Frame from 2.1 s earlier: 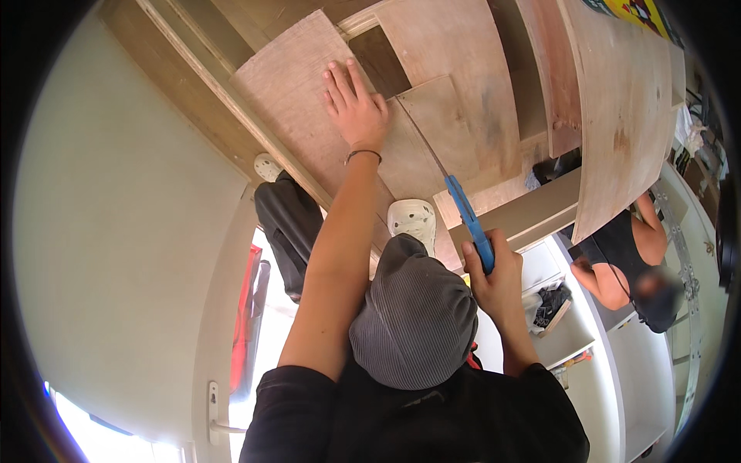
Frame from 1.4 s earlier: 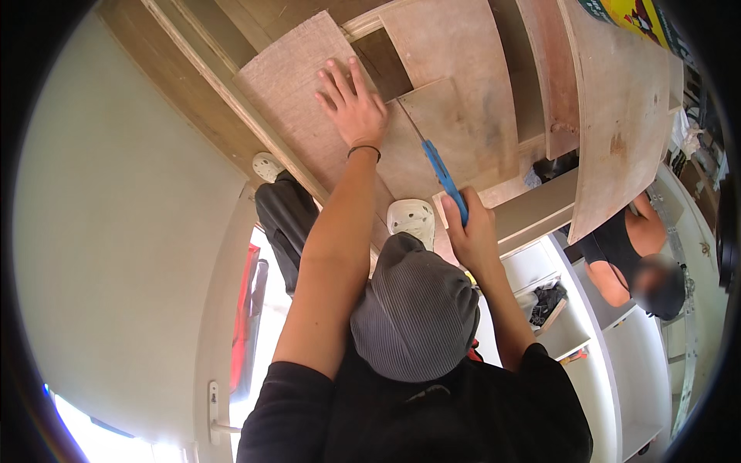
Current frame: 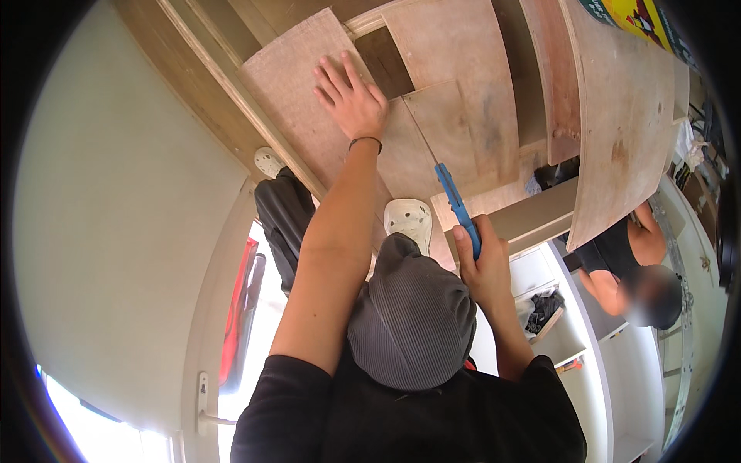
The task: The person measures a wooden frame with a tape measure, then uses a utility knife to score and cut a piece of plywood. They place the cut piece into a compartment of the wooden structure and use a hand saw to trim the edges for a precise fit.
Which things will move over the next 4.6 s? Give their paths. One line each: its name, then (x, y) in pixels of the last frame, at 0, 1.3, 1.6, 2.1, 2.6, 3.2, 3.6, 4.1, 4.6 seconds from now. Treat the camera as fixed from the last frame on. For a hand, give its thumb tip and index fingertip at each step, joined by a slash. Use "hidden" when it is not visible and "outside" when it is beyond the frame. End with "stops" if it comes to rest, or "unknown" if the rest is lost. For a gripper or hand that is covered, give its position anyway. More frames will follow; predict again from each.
hand saw with blue handle: (443, 175) (443, 176) (403, 96) (413, 112) (440, 168) (429, 149) (452, 198) (431, 149) (427, 126)
left hand: (365, 83)/(344, 54) (364, 90)/(344, 58) (363, 87)/(343, 56) (363, 87)/(343, 55) (362, 88)/(343, 56) (363, 88)/(343, 55) (363, 87)/(342, 55) (375, 78)/(357, 59) (406, 92)/(394, 89)
right hand: (453, 228)/(467, 238) (445, 208)/(454, 218) (409, 124)/(424, 141) (422, 146)/(431, 162) (449, 208)/(455, 215) (435, 185)/(444, 191) (461, 242)/(465, 242) (441, 191)/(449, 201) (443, 161)/(452, 183)

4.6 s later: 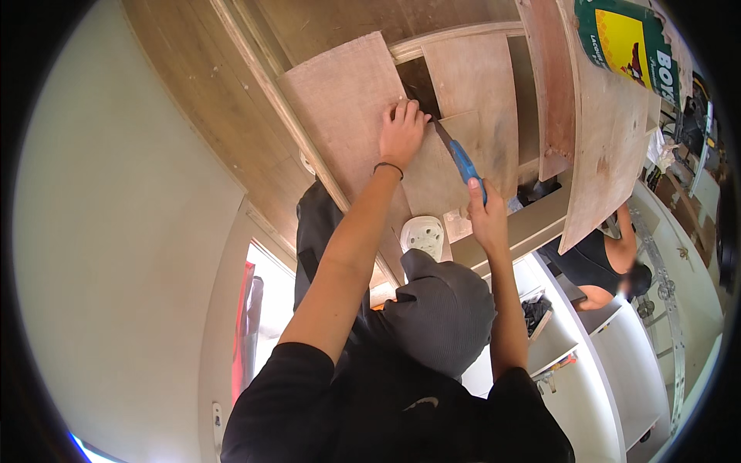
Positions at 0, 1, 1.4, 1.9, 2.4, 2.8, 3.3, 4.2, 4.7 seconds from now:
hand saw with blue handle: (456, 149) (448, 132) (446, 126) (446, 138) (445, 136) (445, 132) (448, 128) (444, 133) (465, 206)
left hand: (429, 118)/(418, 114) (399, 93)/(400, 65) (387, 98)/(388, 68) (399, 95)/(396, 68) (389, 104)/(392, 72) (395, 98)/(393, 72) (406, 139)/(388, 116) (398, 92)/(384, 68) (389, 96)/(378, 69)
right hand: (473, 180)/(474, 199) (467, 161)/(469, 182) (464, 155)/(469, 176) (456, 169)/(458, 187) (458, 167)/(461, 188) (461, 161)/(462, 181) (465, 147)/(465, 164) (457, 162)/(461, 178) (472, 246)/(476, 253)

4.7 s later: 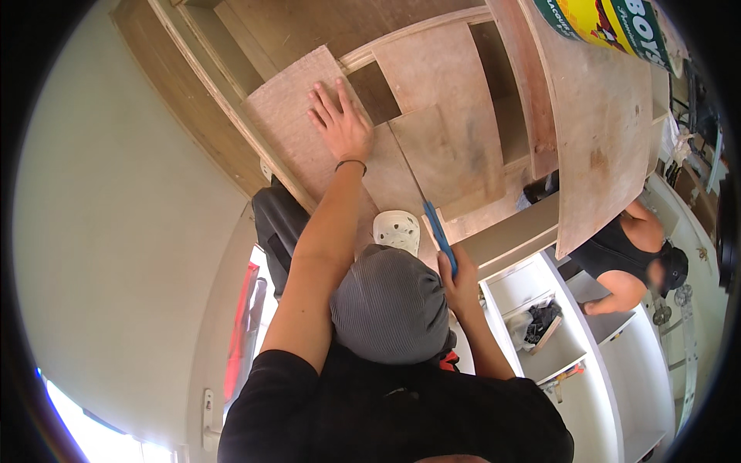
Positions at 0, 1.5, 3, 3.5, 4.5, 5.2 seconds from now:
hand saw with blue handle: (430, 211) (435, 217) (403, 151) (438, 240) (416, 181) (445, 253)
right hand: (435, 253)/(443, 259) (440, 254)/(446, 255) (417, 188)/(424, 201) (445, 285)/(450, 285) (427, 228)/(433, 232) (450, 288)/(452, 284)

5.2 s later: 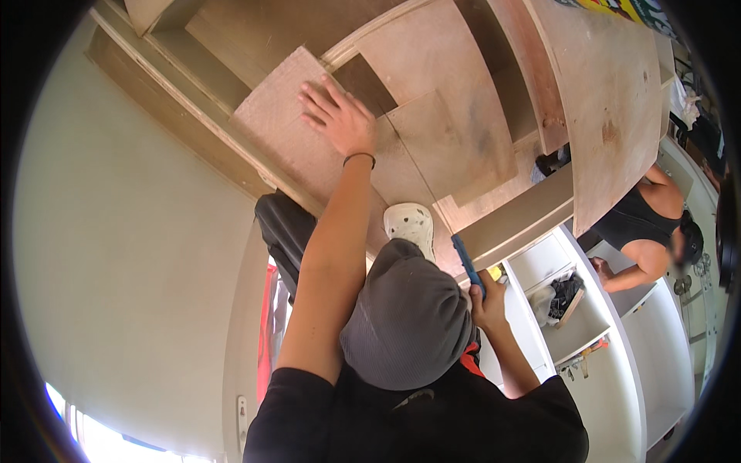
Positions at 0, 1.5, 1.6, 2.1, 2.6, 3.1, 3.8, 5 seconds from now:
hand saw with blue handle: (459, 244) (415, 167) (455, 237) (435, 199) (410, 159) (401, 139) (405, 136) (457, 243)
right hand: (466, 281)/(468, 275) (430, 210)/(437, 210) (465, 274)/(465, 270) (449, 242)/(450, 241) (426, 205)/(431, 202) (410, 172)/(418, 179) (418, 171)/(426, 177) (467, 284)/(470, 283)

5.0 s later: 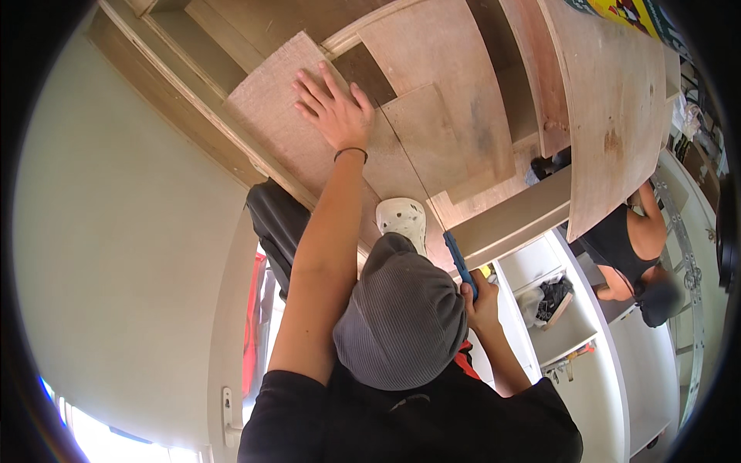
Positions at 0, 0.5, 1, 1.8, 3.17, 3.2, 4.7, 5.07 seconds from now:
hand saw with blue handle: (450, 241) (457, 252) (447, 235) (414, 173) (403, 131) (403, 130) (398, 146) (396, 148)
right hand: (459, 283)/(462, 283) (463, 292)/(466, 283) (453, 271)/(456, 268) (423, 210)/(431, 209) (414, 164)/(420, 171) (414, 162)/(419, 170) (404, 172)/(411, 180) (403, 174)/(410, 183)

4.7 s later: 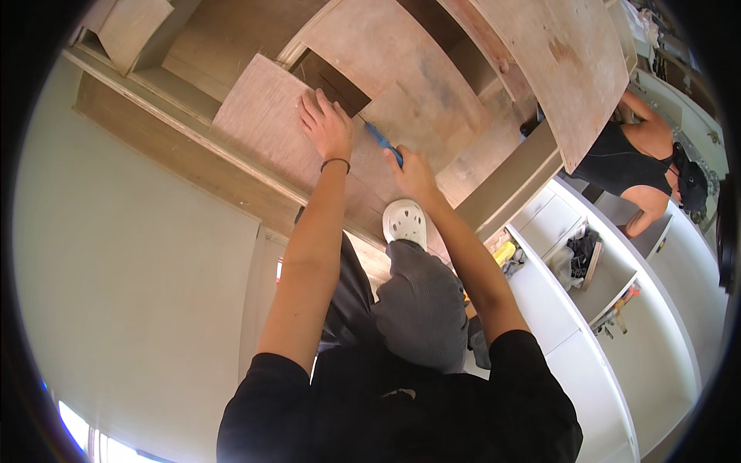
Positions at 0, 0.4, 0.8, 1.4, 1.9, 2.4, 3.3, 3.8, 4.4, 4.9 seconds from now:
hand saw with blue handle: (373, 131) (371, 132) (369, 129) (369, 132) (416, 189) (375, 139) (436, 213) (384, 149) (368, 126) (429, 183)
left hand: (335, 105)/(319, 90) (336, 109)/(320, 94) (338, 108)/(322, 95) (326, 111)/(306, 89) (326, 112)/(304, 91) (325, 112)/(304, 91) stops
right hand: (385, 151)/(396, 160) (383, 152)/(395, 162) (383, 148)/(396, 161) (382, 155)/(397, 166) (430, 220)/(444, 221) (393, 170)/(405, 172) (449, 247)/(459, 237) (403, 177)/(409, 180) (385, 149)/(400, 158) (448, 218)/(460, 216)

